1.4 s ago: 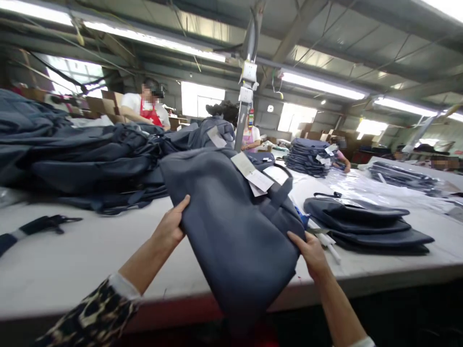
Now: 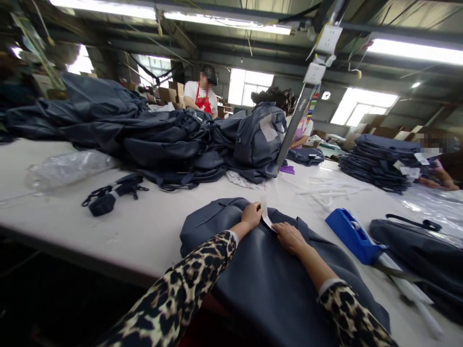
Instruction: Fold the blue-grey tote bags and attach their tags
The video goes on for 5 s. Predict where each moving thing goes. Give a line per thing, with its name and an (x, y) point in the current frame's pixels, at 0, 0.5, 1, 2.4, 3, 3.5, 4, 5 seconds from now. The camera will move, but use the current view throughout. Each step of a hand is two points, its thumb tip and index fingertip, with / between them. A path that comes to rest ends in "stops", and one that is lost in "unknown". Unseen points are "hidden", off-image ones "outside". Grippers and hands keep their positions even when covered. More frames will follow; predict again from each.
blue-grey tote bag with hang tags: (269, 275) (273, 275) (272, 276) (270, 276) (259, 311) (260, 274) (260, 256) hidden
left hand: (265, 211)/(264, 211) (268, 218)/(273, 218) (263, 218)/(260, 217) (254, 229)/(258, 217) (234, 261)/(236, 239) (243, 238)/(250, 229) (246, 228)/(239, 225) unknown
right hand: (279, 235)/(272, 230) (279, 219)/(279, 218) (276, 222)/(282, 219) (273, 288)/(262, 277) (268, 341)/(251, 321) unknown

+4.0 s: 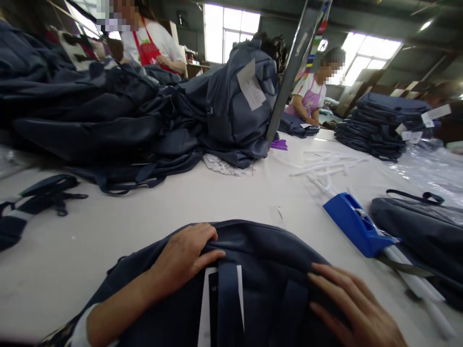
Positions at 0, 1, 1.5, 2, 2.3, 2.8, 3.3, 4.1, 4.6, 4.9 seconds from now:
blue-grey tote bag with hang tags: (242, 304) hidden hidden (240, 314) (237, 309) (237, 318) (242, 316) (241, 311) (240, 314) (241, 297)

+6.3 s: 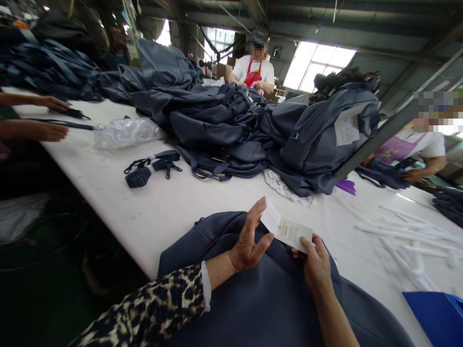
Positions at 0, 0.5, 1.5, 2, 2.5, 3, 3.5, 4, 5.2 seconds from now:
left hand: (272, 238)/(267, 208) (285, 248)/(288, 222) (290, 249)/(285, 226) (287, 254)/(288, 236) (286, 263)/(290, 237) (275, 232)/(271, 236) (272, 245)/(265, 246) (275, 251)/(267, 253) (269, 252)/(264, 249)
right hand: (300, 235)/(301, 232) (295, 238)/(291, 235) (285, 243)/(282, 238) (293, 236)/(292, 240) (284, 246)/(287, 248) (292, 249)/(296, 256) (287, 246)/(291, 253) (281, 247)/(288, 258) (282, 248)/(288, 248)

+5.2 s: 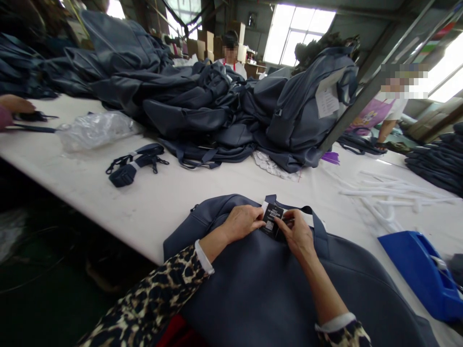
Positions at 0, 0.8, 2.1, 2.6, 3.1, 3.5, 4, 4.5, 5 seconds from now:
blue-grey tote bag with hang tags: (273, 281) (273, 281) (306, 322) (304, 316) (305, 328) (289, 300) (328, 323) hidden hidden
left hand: (265, 223)/(260, 222) (267, 230)/(261, 224) (293, 210)/(288, 202) (311, 196)/(296, 192) (278, 274)/(281, 270) (284, 285)/(290, 278) (337, 304)/(327, 278) unknown
right hand: (275, 218)/(282, 217) (274, 215)/(274, 212) unknown

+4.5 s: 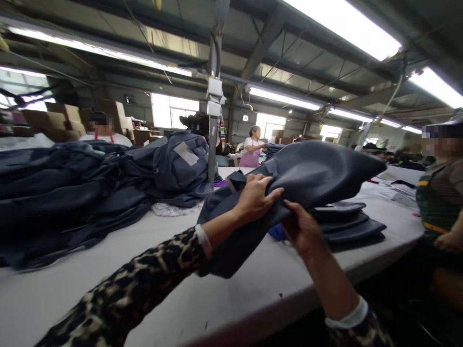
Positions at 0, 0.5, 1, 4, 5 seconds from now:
blue-grey tote bag with hang tags: (289, 193) (325, 171) (327, 200) (256, 221) (256, 221)
blue-grey tote bag with hang tags: hidden hidden hidden (194, 280) (188, 262)
left hand: (281, 190)/(275, 181) (329, 202)/(327, 197) unknown
right hand: (283, 200)/(283, 194) (346, 181)/(344, 183) (331, 216)/(334, 207) (237, 227)/(244, 228) (216, 262)/(219, 259)

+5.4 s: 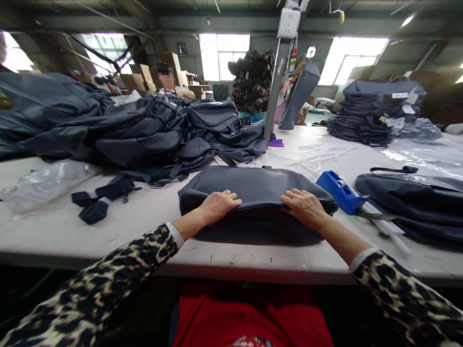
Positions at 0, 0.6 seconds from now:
right hand: (285, 209)/(287, 205) (295, 203)/(296, 203)

